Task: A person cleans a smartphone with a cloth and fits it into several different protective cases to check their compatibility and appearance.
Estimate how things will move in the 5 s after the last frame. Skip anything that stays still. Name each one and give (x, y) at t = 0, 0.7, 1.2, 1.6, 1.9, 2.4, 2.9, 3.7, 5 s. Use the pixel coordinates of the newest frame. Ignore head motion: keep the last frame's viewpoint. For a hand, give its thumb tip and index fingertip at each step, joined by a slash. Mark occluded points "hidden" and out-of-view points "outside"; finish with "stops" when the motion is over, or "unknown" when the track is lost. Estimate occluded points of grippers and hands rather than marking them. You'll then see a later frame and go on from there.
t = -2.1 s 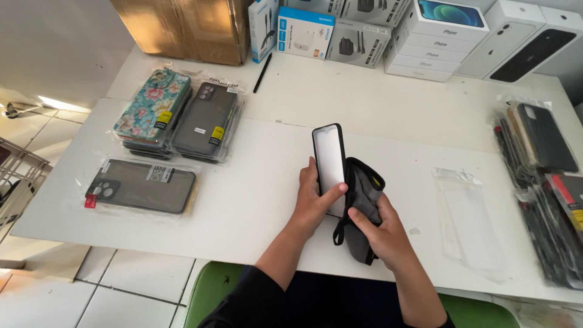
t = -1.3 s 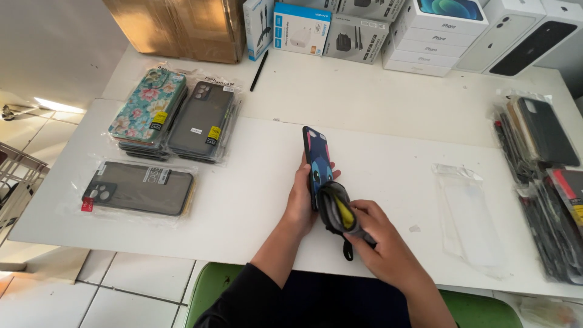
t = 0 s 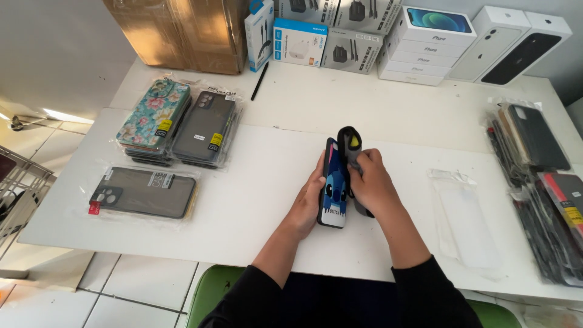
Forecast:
blue Stitch phone case: (333, 182) (316, 167) (311, 171) (319, 171) (323, 172) (343, 164) (371, 173) (464, 199) (461, 205)
gray cleaning cloth with black trim: (354, 169) (322, 205) (342, 213) (363, 188) (388, 192) stops
white foam insert: (465, 225) (465, 225) (465, 225) (465, 225) (465, 225) (465, 225) (465, 225) (465, 225) (524, 232)
left hand: (324, 175)/(328, 145) (302, 167)/(306, 142) (296, 166)/(311, 149) (304, 164)/(317, 153) (319, 175)/(318, 150) (324, 169)/(310, 150) (351, 176)/(354, 159) (444, 189)/(447, 182) (445, 196)/(445, 189)
right hand: (351, 166)/(350, 166) (325, 233)/(315, 209) (348, 237)/(337, 214) (354, 209)/(366, 178) (337, 225)/(343, 197) (367, 208)/(361, 188) (399, 222)/(389, 203) (461, 253)/(478, 234) (535, 247)/(556, 230)

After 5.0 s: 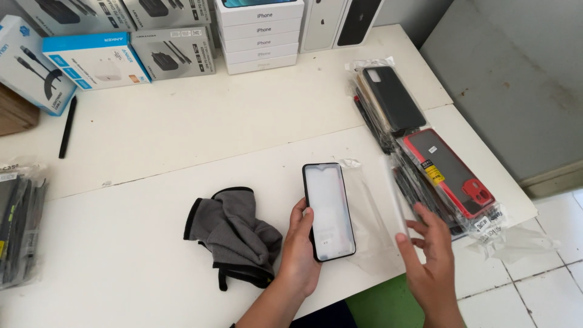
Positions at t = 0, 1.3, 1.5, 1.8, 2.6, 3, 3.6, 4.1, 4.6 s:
blue Stitch phone case: (329, 211) (306, 225) (290, 233) (273, 246) (265, 260) (266, 260) (271, 264) (337, 232) (396, 196)
white foam insert: (399, 208) (313, 224) (299, 232) (283, 242) (278, 248) (278, 246) (281, 248) (340, 222) (396, 193)
left hand: (308, 209)/(312, 196) (294, 238)/(287, 211) (277, 247)/(274, 219) (256, 262)/(256, 228) (238, 274)/(246, 239) (237, 274)/(247, 240) (244, 279)/(258, 246) (292, 268)/(300, 233) (338, 245)/(322, 215)
right hand: (401, 235)/(418, 205) (327, 255)/(328, 220) (312, 259)/(317, 219) (290, 263)/(291, 221) (282, 282)/(293, 234) (287, 306)/(295, 251) (297, 300)/(308, 239) (351, 276)/(352, 238) (409, 227)/(419, 200)

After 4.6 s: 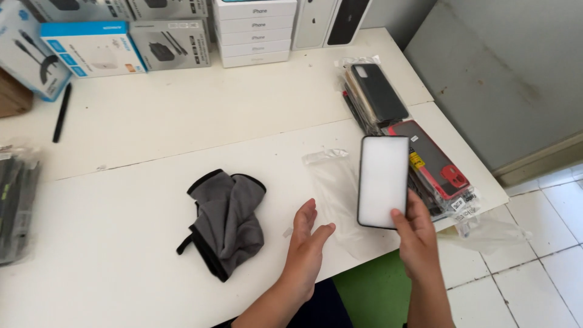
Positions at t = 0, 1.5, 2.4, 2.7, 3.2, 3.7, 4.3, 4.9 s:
blue Stitch phone case: (383, 182) (257, 255) (268, 261) (260, 253) (247, 258) (217, 256) (210, 239) (208, 233)
white foam insert: (383, 182) (257, 255) (268, 261) (260, 253) (247, 258) (217, 256) (210, 239) (208, 233)
clear plastic sleeve: (341, 199) (175, 199) (149, 213) (153, 215) (208, 200) (205, 210) (232, 228) (226, 227)
left hand: (330, 225)/(315, 201) (163, 226)/(163, 200) (139, 235)/(137, 211) (156, 236)/(153, 211) (206, 239)/(181, 197) (196, 241)/(175, 204) (217, 270)/(203, 224) (214, 262)/(202, 224)
right hand: (395, 211)/(404, 187) (294, 257)/(286, 225) (306, 265)/(295, 233) (295, 263)/(290, 231) (291, 262)/(292, 237) (266, 291)/(263, 274) (258, 283)/(272, 264) (243, 280)/(252, 234)

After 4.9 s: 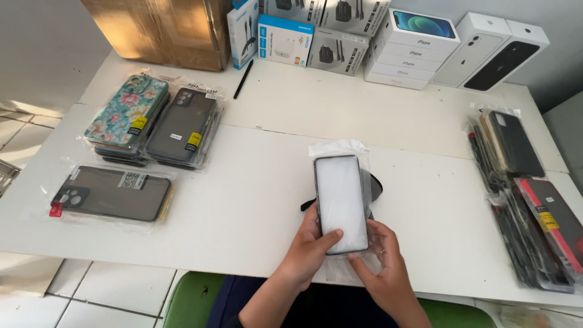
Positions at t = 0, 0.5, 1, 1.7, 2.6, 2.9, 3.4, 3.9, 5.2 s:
blue Stitch phone case: (341, 204) (330, 182) (315, 186) (310, 205) stops
white foam insert: (341, 204) (330, 182) (315, 186) (310, 205) stops
clear plastic sleeve: (343, 208) (332, 185) (315, 186) (311, 209) (316, 209) (314, 209) (313, 208) (314, 207) (313, 201)
left hand: (341, 229)/(329, 196) (329, 199)/(321, 173) (315, 204)/(303, 179) (314, 225)/(294, 194) (306, 253)/(303, 220) (307, 257)/(303, 219) (306, 256)/(301, 221) (294, 252)/(295, 247) (288, 236)/(288, 242)
right hand: (351, 256)/(368, 221) (338, 229)/(352, 197) (343, 233)/(345, 216) (339, 245)/(331, 240) (330, 252)/(332, 230) (331, 249)/(325, 237) (332, 250)/(331, 223) (347, 261)/(342, 256) (351, 239)/(346, 246)

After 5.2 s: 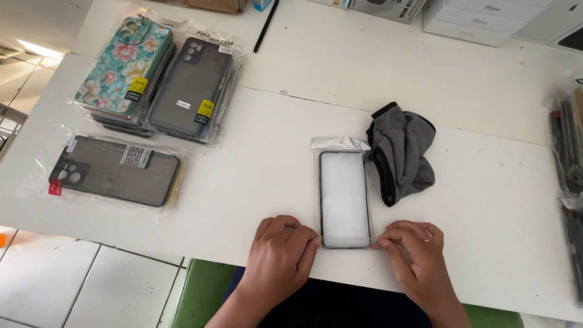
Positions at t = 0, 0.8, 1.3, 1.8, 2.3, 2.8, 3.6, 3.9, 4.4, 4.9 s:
blue Stitch phone case: (344, 199) (344, 199) (344, 199) (344, 199) (344, 199) (344, 199) (343, 199) (341, 201) (348, 196) (357, 207)
white foam insert: (344, 199) (344, 199) (344, 199) (344, 199) (344, 199) (344, 199) (343, 199) (342, 201) (348, 196) (357, 207)
clear plastic sleeve: (344, 194) (344, 194) (343, 193) (342, 194) (341, 196) (342, 195) (343, 195) (341, 196) (347, 190) (357, 201)
left hand: (312, 238)/(312, 243) (312, 226)/(306, 239) (309, 224)/(307, 237) (306, 227)/(329, 229) (306, 231)/(341, 229) (312, 226)/(309, 230) (334, 239)/(317, 207) (327, 238)/(315, 189) (328, 236)/(312, 188) (327, 238)/(321, 201)
right hand: (385, 242)/(377, 248) (375, 235)/(373, 236) (373, 235)/(373, 240) (374, 235)/(370, 232) (378, 237)/(347, 233) (373, 234)/(369, 230) (359, 236)/(365, 215) (361, 238)/(361, 219) (377, 240)/(383, 200) (381, 241)/(377, 213)

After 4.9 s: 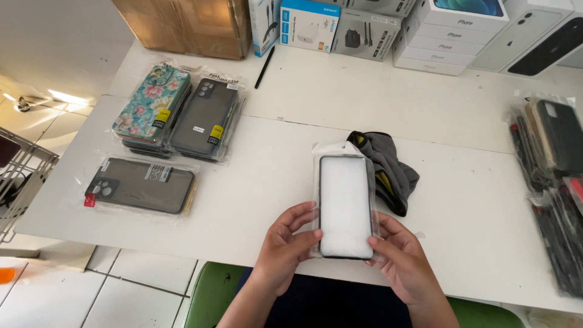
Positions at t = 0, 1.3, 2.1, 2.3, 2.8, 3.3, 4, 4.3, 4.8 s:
blue Stitch phone case: (345, 207) (328, 213) (324, 212) (298, 205) (313, 203) (321, 191) stops
gray cleaning cloth with black trim: (386, 170) (386, 170) (386, 170) (381, 167) (374, 159) (337, 211) (335, 192) (344, 163) (306, 239)
clear plastic sleeve: (345, 202) (334, 208) (329, 207) (303, 202) (316, 200) (325, 189) stops
left hand: (320, 232)/(315, 204) (311, 238)/(306, 211) (310, 247)/(292, 208) (282, 234)/(269, 201) (309, 242)/(294, 205) (328, 249)/(321, 230) (329, 263)/(317, 228) (330, 265)/(317, 228) (318, 264)/(314, 236)
right hand: (369, 237)/(365, 215) (356, 239)/(378, 192) (349, 233)/(364, 184) (365, 205)/(368, 172) (374, 178)/(372, 156) (363, 226)/(340, 209) (356, 205)/(330, 185) (366, 174)/(341, 155) (327, 241)/(302, 230)

